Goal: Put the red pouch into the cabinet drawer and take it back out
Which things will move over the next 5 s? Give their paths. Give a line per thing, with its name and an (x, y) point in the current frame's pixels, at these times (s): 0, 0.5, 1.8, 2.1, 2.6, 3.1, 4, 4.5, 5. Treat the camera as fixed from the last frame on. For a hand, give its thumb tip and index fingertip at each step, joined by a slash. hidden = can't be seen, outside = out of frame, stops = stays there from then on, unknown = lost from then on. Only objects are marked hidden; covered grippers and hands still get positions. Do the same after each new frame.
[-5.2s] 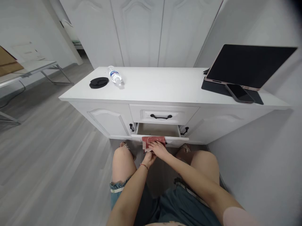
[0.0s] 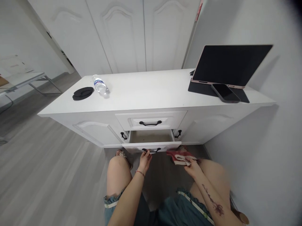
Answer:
red cloth pouch with white lettering: (180, 157) (169, 163) (164, 183) (160, 203) (153, 208) (155, 185) (162, 175) (162, 175) (163, 171)
white drawer with black handle: (151, 147) (151, 141) (150, 136) stops
left hand: (150, 150)/(147, 152) (150, 144)/(147, 146) (150, 167)/(160, 174) (145, 188)/(155, 194) (141, 195)/(141, 187) (148, 182)/(148, 175) unknown
right hand: (184, 157)/(187, 155) (172, 162)/(175, 160) (169, 171)/(165, 170) (171, 191)/(166, 187) (160, 201)/(154, 191) (163, 176)/(157, 171) (165, 172)/(165, 173) (166, 172)/(165, 173) (168, 168)/(166, 169)

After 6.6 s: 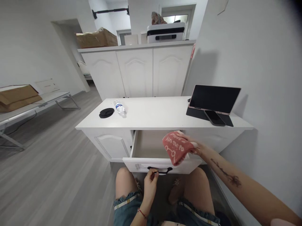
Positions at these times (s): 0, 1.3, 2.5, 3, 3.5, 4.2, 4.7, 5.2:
red cloth pouch with white lettering: hidden (145, 146) (166, 136) (168, 147) hidden hidden (156, 138) (158, 140)
white drawer with black handle: (160, 166) (159, 171) (160, 168) (160, 163) (159, 162) (159, 163) (159, 162) (159, 159)
left hand: (158, 172)/(158, 173) (155, 172)/(156, 176) (155, 170)/(156, 174) (156, 165)/(155, 169) (156, 163)/(155, 166) (155, 164)/(155, 167) (155, 164)/(155, 167) (155, 161)/(155, 164)

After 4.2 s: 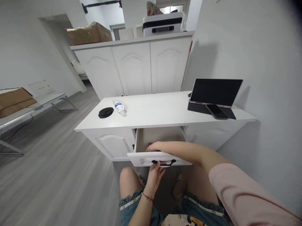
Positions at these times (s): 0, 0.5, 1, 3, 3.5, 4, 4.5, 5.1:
red cloth pouch with white lettering: hidden (158, 135) (161, 137) (141, 148) (143, 152) (155, 151) (173, 150) (183, 152)
white drawer with black handle: (164, 160) (163, 160) (163, 156) hidden hidden (163, 150) stops
right hand: (144, 152)/(146, 152) (160, 142)/(153, 138) (162, 136)/(159, 132) (140, 162)/(132, 160) (152, 153)/(145, 150) (156, 160)/(151, 161) (174, 159)/(167, 157) (182, 160)/(177, 154)

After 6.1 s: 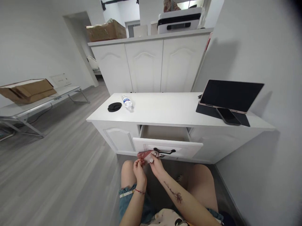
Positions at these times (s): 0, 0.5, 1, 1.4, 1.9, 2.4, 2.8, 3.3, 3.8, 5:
red cloth pouch with white lettering: (147, 156) (154, 151) (161, 146) (177, 150) (193, 154) (174, 167) (171, 174) (171, 174) (172, 187) (174, 156)
white drawer with black handle: (165, 148) (165, 148) (165, 148) (165, 147) (165, 147) (164, 141) (163, 134) stops
left hand: (141, 159)/(140, 160) (142, 161)/(141, 163) (152, 156)/(151, 156) (159, 151)/(158, 152) (161, 149)/(158, 151) (161, 142)/(158, 145) (162, 135)/(158, 138) (161, 133)/(159, 137) (164, 175)/(172, 180) unknown

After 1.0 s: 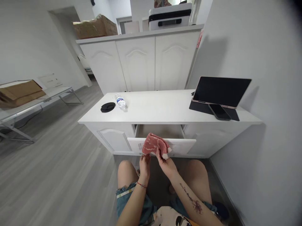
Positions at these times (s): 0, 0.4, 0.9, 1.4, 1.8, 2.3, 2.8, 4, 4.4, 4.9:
red cloth pouch with white lettering: (156, 145) (172, 148) (187, 151) (170, 164) (167, 172) (167, 171) (168, 185) (170, 154) (175, 153) (176, 153)
white drawer with black handle: (161, 146) (160, 146) (160, 145) (159, 139) (158, 133) stops
left hand: (147, 155)/(147, 155) (154, 149)/(153, 151) (156, 147)/(153, 150) (156, 141)/(153, 144) (156, 133)/(153, 137) (156, 132)/(154, 135) (160, 173)/(167, 177) unknown
right hand: (163, 152)/(161, 145) (179, 153)/(179, 145) (192, 155)/(192, 150) (175, 161)/(174, 161) (173, 167)/(169, 171) (172, 168)/(166, 170) (171, 177)/(165, 179) (174, 147)/(172, 145) (179, 149)/(178, 147) (180, 151)/(180, 150)

